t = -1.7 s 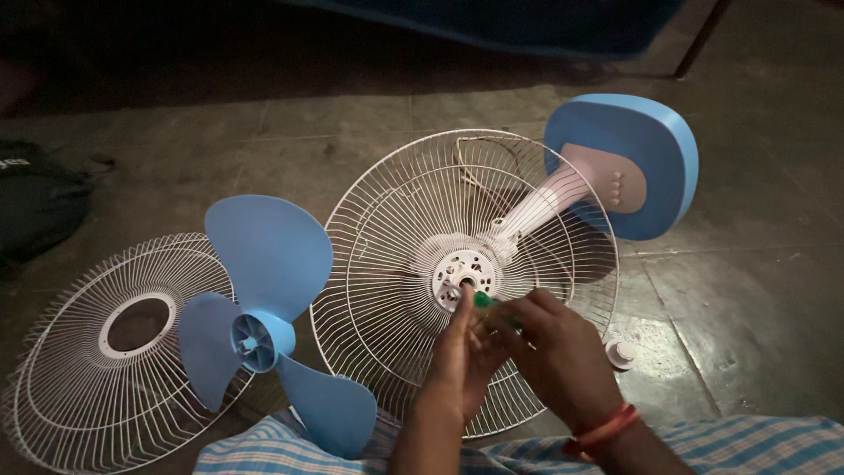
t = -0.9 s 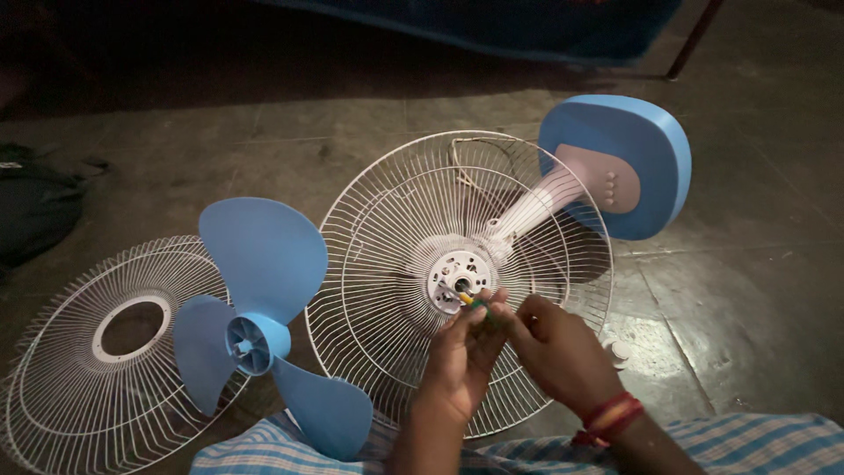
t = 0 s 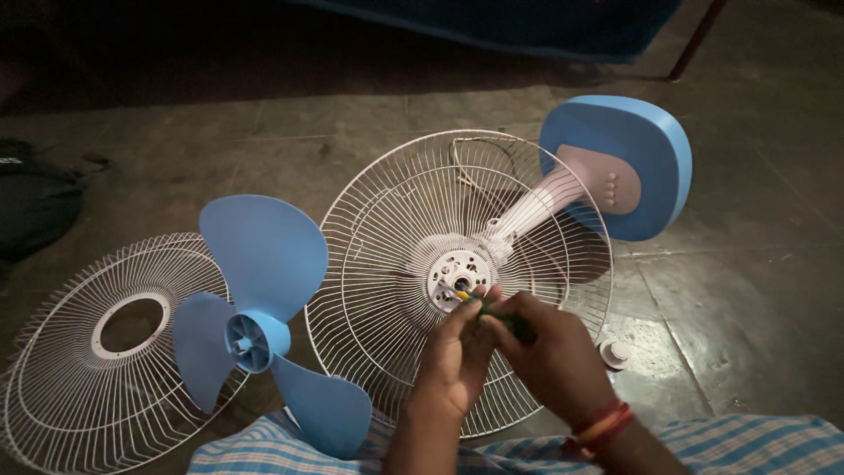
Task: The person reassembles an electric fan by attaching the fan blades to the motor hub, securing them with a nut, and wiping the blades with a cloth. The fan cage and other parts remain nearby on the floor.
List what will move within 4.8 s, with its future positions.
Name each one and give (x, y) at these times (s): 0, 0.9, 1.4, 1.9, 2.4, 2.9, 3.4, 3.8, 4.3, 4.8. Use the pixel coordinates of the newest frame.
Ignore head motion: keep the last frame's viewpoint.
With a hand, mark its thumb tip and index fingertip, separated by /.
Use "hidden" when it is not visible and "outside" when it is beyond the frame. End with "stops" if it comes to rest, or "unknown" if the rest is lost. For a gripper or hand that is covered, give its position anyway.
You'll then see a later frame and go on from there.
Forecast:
left hand: (472, 301)/(481, 293) (479, 307)/(484, 293) (467, 295)/(484, 311) (466, 293)/(485, 285) (472, 296)/(482, 302) (473, 299)/(481, 289) (460, 294)/(487, 310) (480, 299)/(493, 296) (468, 290)/(487, 316) (470, 299)/(482, 291)
right hand: (487, 329)/(493, 310) (501, 316)/(515, 334) (489, 340)/(492, 324) (486, 325)/(507, 318) (494, 345)/(484, 328) (488, 324)/(514, 335) (485, 353)/(480, 331) (495, 330)/(517, 324) (484, 348)/(484, 342) (485, 325)/(509, 321)

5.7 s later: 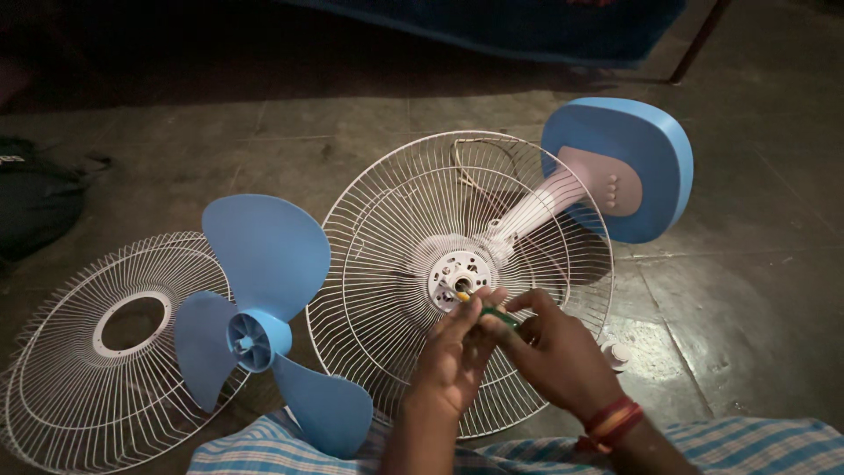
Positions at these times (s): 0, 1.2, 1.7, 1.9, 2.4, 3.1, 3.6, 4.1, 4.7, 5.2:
left hand: (473, 300)/(488, 293) (472, 300)/(483, 286) (470, 293)/(483, 308) (473, 293)/(485, 306) (472, 292)/(490, 292) (466, 296)/(480, 302) (470, 296)/(472, 282) (471, 293)/(475, 282) (471, 294)/(475, 304) (465, 291)/(479, 308)
right hand: (485, 320)/(513, 306) (490, 319)/(516, 323) (495, 349)/(486, 342) (484, 339)/(499, 292) (506, 307)/(523, 334) (490, 348)/(482, 314) (501, 308)/(520, 344) (493, 314)/(510, 331) (495, 314)/(508, 329) (491, 327)/(500, 302)

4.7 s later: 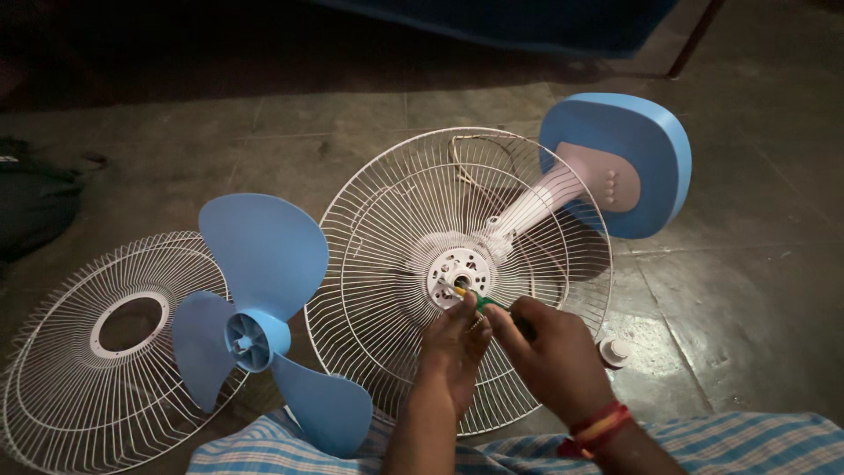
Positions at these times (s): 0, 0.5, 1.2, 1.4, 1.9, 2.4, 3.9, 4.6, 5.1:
green-handled screwdriver: (480, 302) (478, 301) (474, 320) (469, 314) (486, 304) (478, 308) (479, 302) (478, 309) (483, 304)
left hand: (468, 295)/(472, 305) (462, 291)/(476, 309) (470, 295)/(494, 294) (455, 289)/(494, 282) (478, 292)/(490, 315) (466, 298)/(490, 313) (471, 290)/(489, 288) (472, 293)/(482, 286) (472, 295)/(484, 309)
right hand: (492, 315)/(505, 330) (488, 327)/(496, 303) (491, 323)/(517, 363) (489, 318)/(493, 357) (500, 327)/(506, 309) (489, 342)/(479, 320) (491, 325)/(506, 314) (493, 321)/(524, 350) (504, 331)/(493, 297)

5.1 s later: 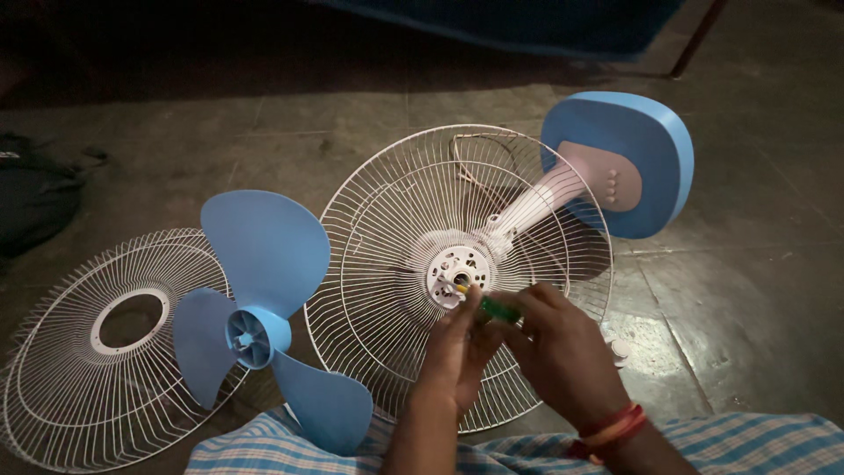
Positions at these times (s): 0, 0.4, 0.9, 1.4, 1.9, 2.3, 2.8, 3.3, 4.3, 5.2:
green-handled screwdriver: (484, 303) (480, 306) (471, 300) (472, 301) (489, 313) (529, 341) (534, 313) (490, 302) (475, 289) (483, 291)
left hand: (473, 294)/(485, 308) (467, 295)/(485, 296) (457, 294)/(484, 306) (476, 295)/(485, 284) (476, 302)/(482, 311) (528, 336)/(523, 338) (465, 306)/(459, 289) (448, 286)/(447, 278) stops
right hand: (505, 331)/(494, 296) (482, 345)/(503, 301) (493, 342)/(491, 329) (489, 318)/(514, 327) (482, 355)/(495, 314) (511, 312)/(506, 329) (501, 299)/(500, 296) (471, 303)/(478, 300) (456, 291)/(471, 310) (460, 283)/(476, 292)

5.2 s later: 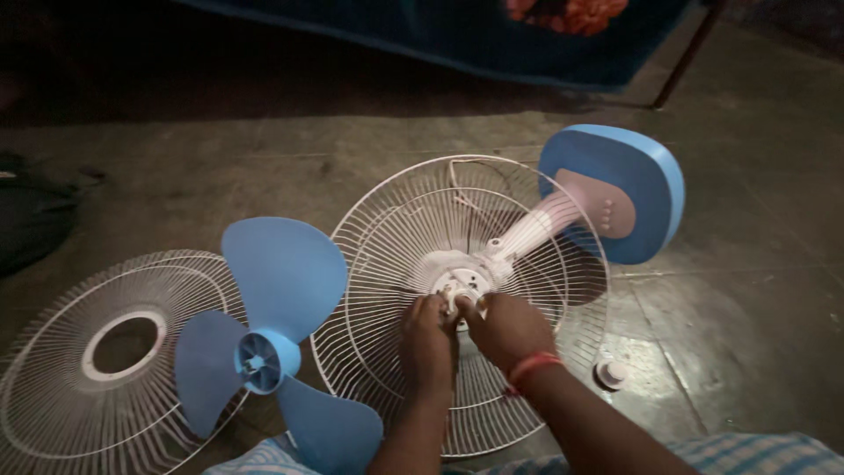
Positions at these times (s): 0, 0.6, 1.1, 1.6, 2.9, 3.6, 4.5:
green-handled screwdriver: (483, 314) (483, 323) (486, 316) (483, 320) (471, 305) hidden (589, 289)
left hand: (447, 310)/(442, 303) (446, 315)/(438, 299) (459, 309)/(441, 293) (461, 313)/(443, 301) (458, 308)/(441, 299) (449, 309)/(441, 303) (460, 332)/(440, 297)
right hand: (460, 306)/(476, 315) (461, 315)/(480, 327) (458, 305)/(468, 312) (462, 316)/(469, 317) (472, 316)/(474, 316) (467, 313)/(473, 325) (564, 266)/(556, 267)

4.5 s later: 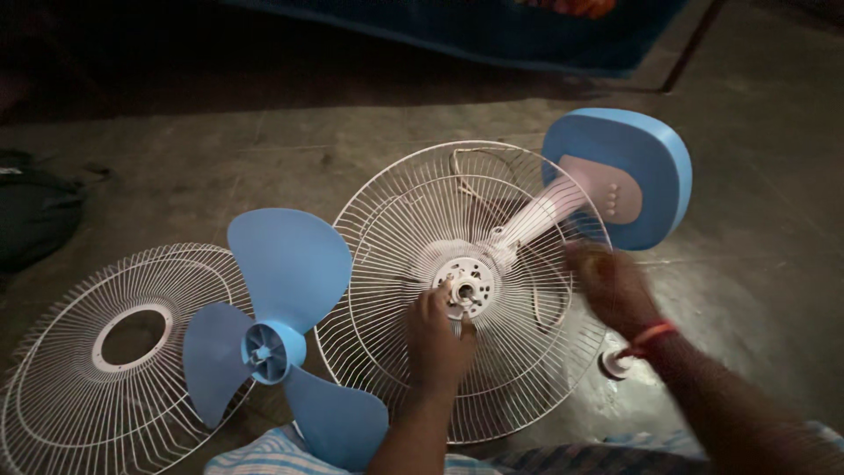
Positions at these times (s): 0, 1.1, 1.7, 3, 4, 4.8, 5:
green-handled screwdriver: (596, 273) (638, 352) stops
blue three-blade fan propeller: (272, 351) (272, 351) (278, 346) (500, 305) outside stops
left hand: (466, 319)/(445, 284) (445, 260)/(411, 233) (305, 346)/(263, 322) (518, 338)/(490, 277) (457, 435)/(416, 357) outside outside
right hand: (570, 250)/(562, 251) (674, 261)/(700, 258) (649, 243)/(679, 237) (516, 321)/(504, 334) (507, 290)/(503, 301) (569, 310)/(547, 331) (510, 312)/(491, 331)

